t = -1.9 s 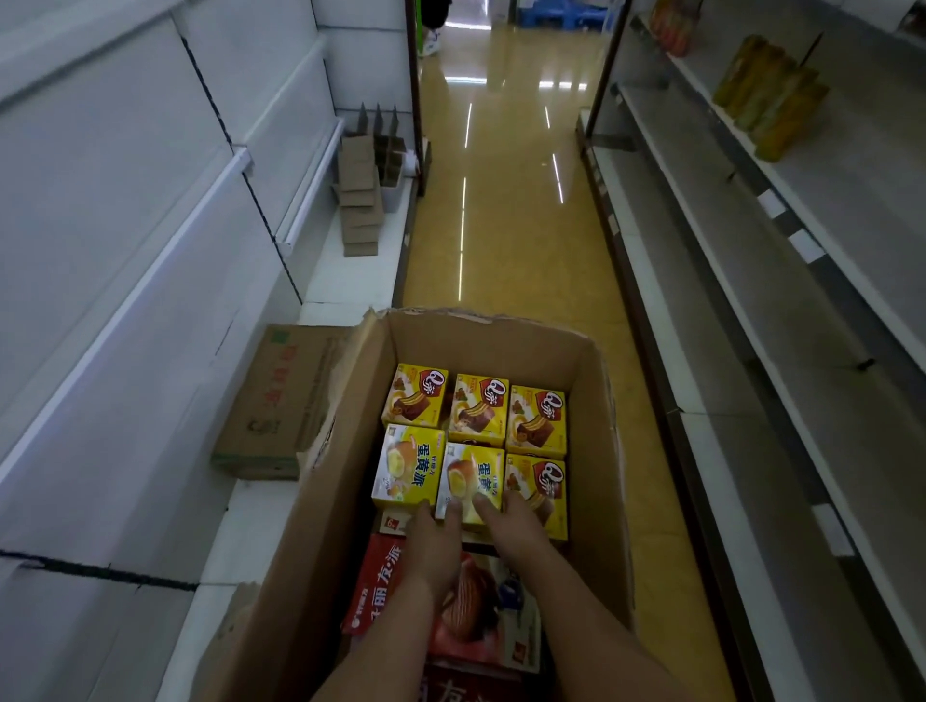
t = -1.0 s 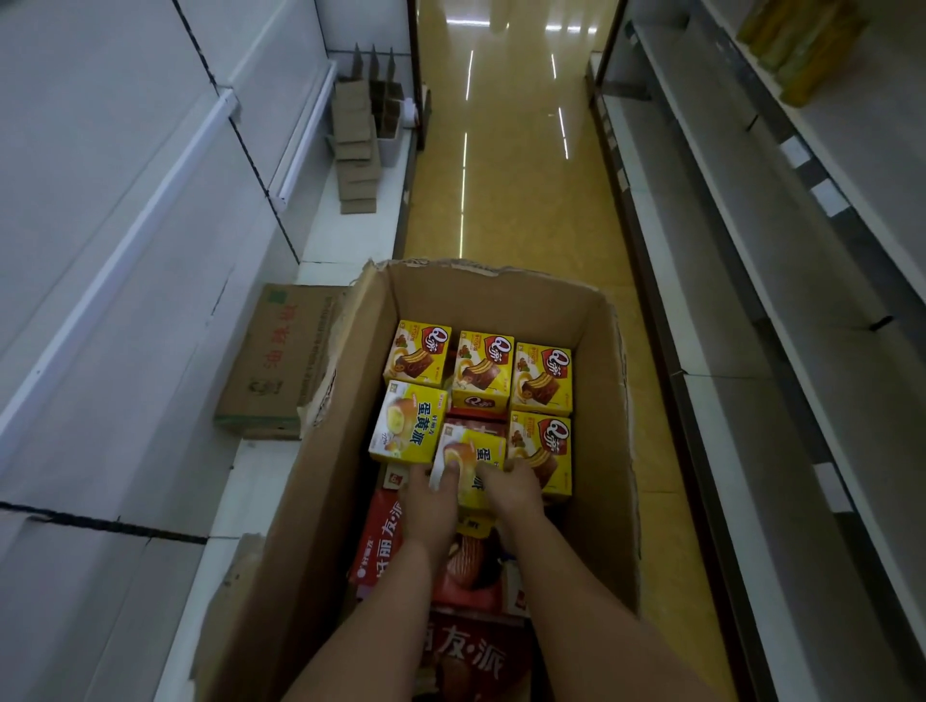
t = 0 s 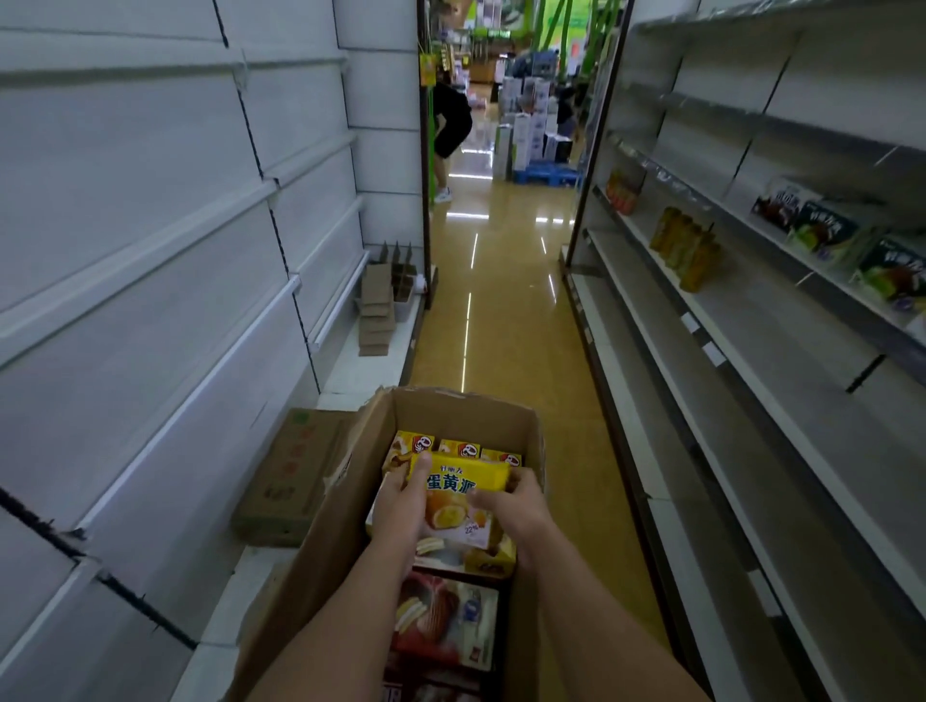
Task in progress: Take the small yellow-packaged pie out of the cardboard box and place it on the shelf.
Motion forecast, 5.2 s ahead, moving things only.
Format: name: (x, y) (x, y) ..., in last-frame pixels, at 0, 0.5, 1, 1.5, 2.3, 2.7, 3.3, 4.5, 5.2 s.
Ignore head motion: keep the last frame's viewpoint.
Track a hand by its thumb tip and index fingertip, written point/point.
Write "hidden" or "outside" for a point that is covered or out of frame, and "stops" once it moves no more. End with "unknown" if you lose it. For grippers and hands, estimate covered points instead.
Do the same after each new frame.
small yellow egg-yolk pie box: (457, 499) (509, 523) (671, 641) outside hidden hidden hidden hidden hidden
left hand: (424, 448)/(411, 462) (490, 472)/(442, 464) (665, 578)/(650, 575) outside unknown
right hand: (465, 499)/(495, 477) (522, 538)/(543, 499) (692, 629)/(721, 634) outside unknown

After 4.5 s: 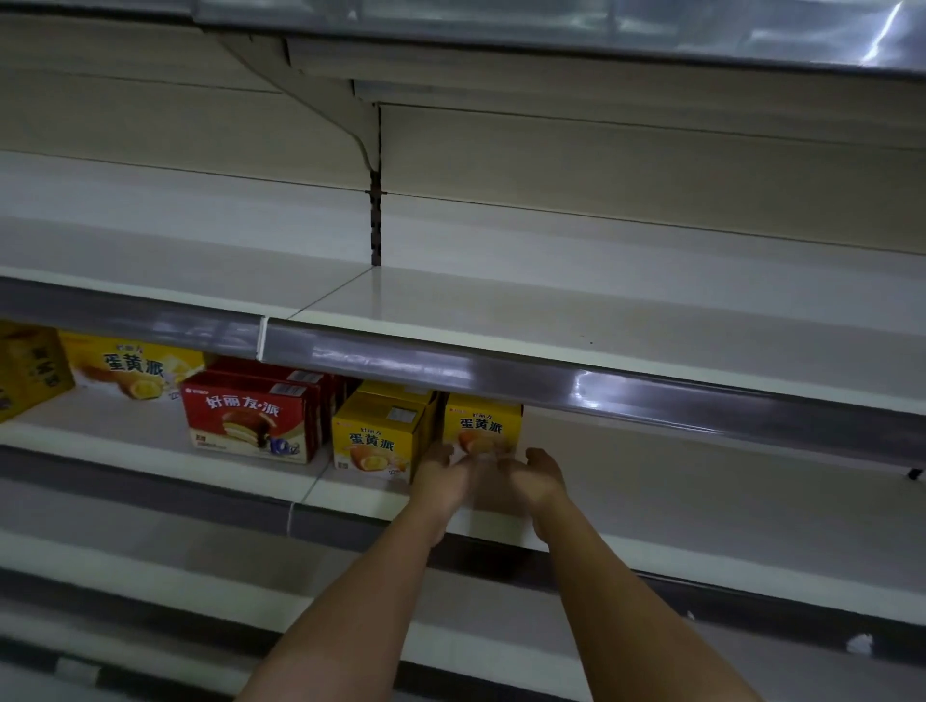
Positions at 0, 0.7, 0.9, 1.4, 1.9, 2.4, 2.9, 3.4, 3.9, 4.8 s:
left hand: (473, 454)/(462, 445) (262, 677)/(223, 662) outside unknown
right hand: (504, 463)/(518, 456) (356, 654)/(371, 604) outside outside unknown

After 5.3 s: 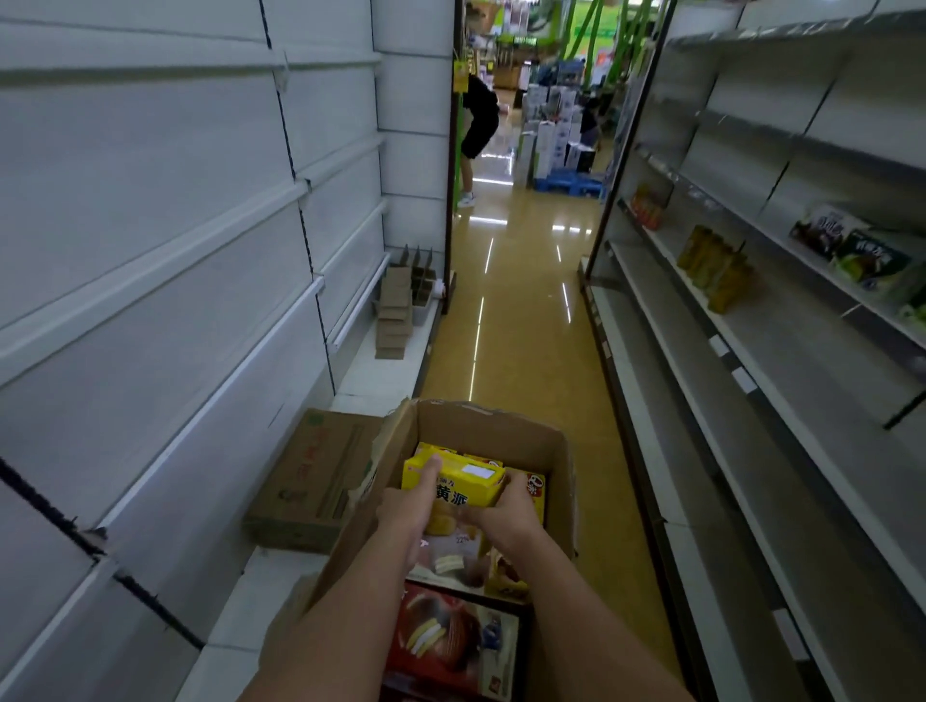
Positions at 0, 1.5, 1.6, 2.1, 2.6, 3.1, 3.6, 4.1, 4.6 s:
small yellow egg-yolk pie box: (454, 489) outside outside hidden hidden hidden hidden hidden hidden
left hand: (440, 445)/(413, 487) outside unknown
right hand: (448, 511)/(491, 477) outside unknown

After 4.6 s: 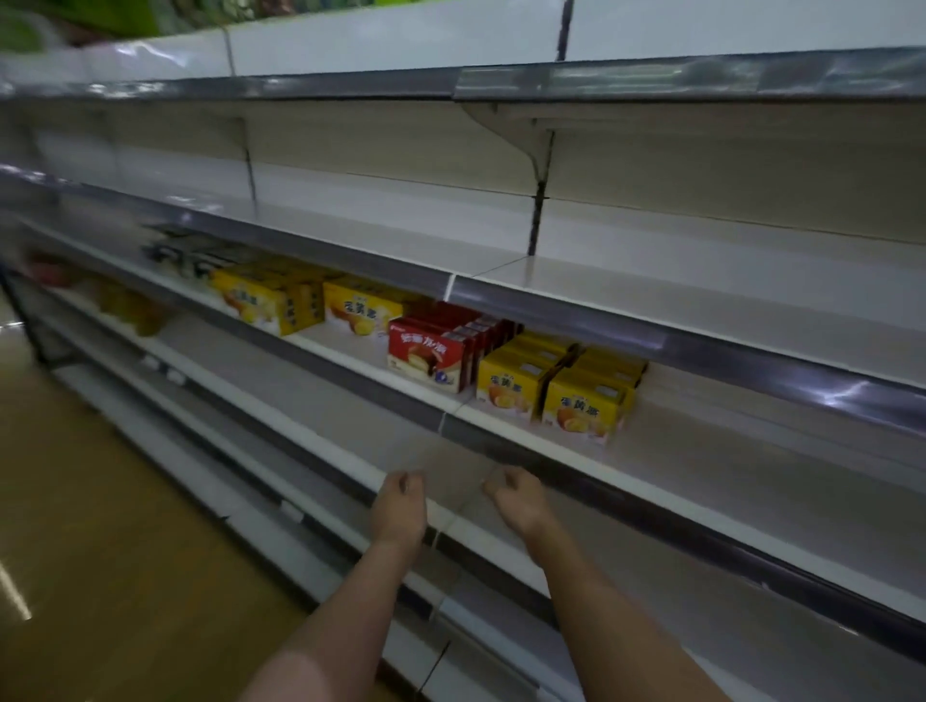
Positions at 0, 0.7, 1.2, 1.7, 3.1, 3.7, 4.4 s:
left hand: (412, 470)/(419, 476) outside outside outside outside outside outside
right hand: (479, 479)/(500, 466) (100, 683)/(165, 635) outside outside outside outside outside

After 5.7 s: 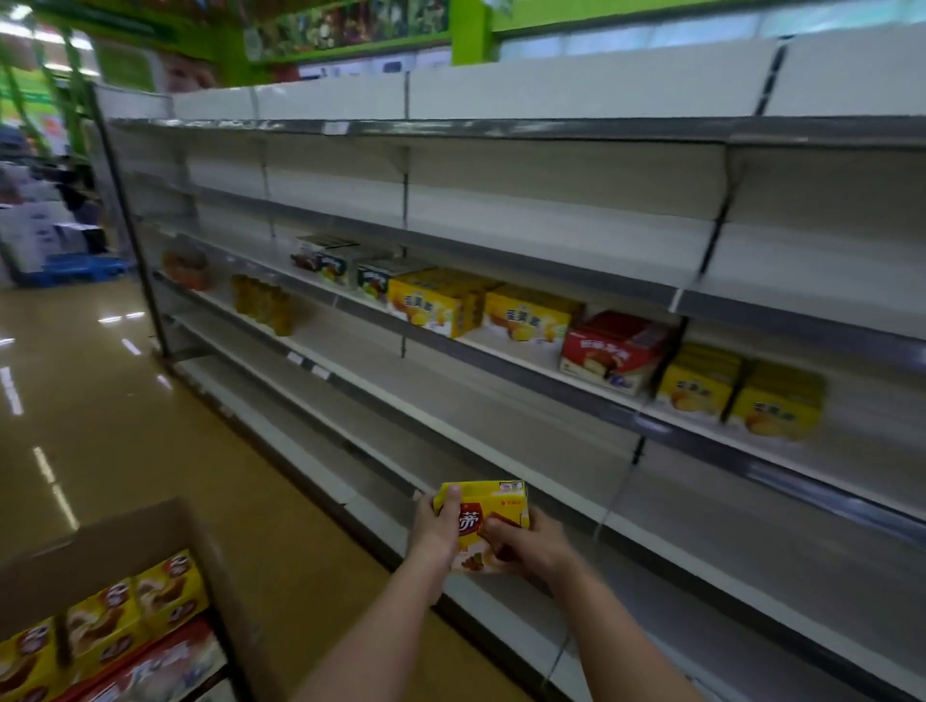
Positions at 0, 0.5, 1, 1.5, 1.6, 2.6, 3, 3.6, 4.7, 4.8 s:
small yellow Q chocolate cake box: (483, 524) (667, 533) (882, 545) outside outside (916, 421) (904, 417) outside stops
left hand: (449, 478)/(442, 495) (647, 486)/(643, 506) (854, 505)/(833, 501) outside outside (911, 437)/(881, 424) (893, 431)/(891, 421) (905, 426)/(911, 423) (631, 571)/(609, 576) (585, 603)/(568, 610)
right hand: (482, 526)/(495, 518) (658, 545)/(693, 547) (871, 547)/(884, 549) outside outside (904, 435)/outside (897, 429)/(896, 422) outside (744, 570)/(730, 549) (701, 595)/(690, 569)

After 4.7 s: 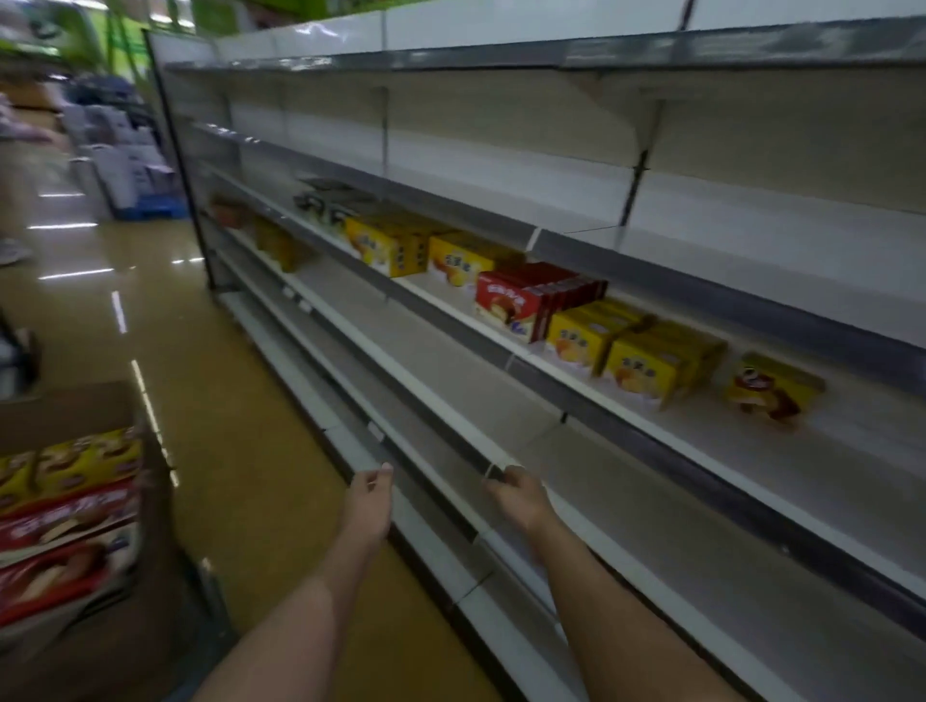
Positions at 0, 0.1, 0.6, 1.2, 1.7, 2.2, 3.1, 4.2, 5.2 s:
small yellow Q chocolate cake box: (68, 465) (68, 465) (68, 465) (68, 465) (68, 465) (68, 465) (67, 468) (21, 489) (3, 411)
small yellow Q chocolate cake box: (116, 452) (116, 452) (116, 452) (116, 452) (116, 452) (116, 452) (122, 451) (82, 457) (34, 376)
left hand: (385, 464)/(383, 472) (328, 478)/(332, 488) outside/(17, 565) outside outside (22, 463)/(17, 478) (59, 467)/(35, 485) (0, 477)/outside (16, 403)/(19, 409)
right hand: (484, 480)/(504, 470) (431, 491)/(458, 479) (152, 531)/(208, 507) outside/(59, 483) (35, 442)/(76, 443) (62, 442)/(100, 443) (103, 452)/(147, 443) (59, 436)/(101, 433) (27, 357)/(25, 378)

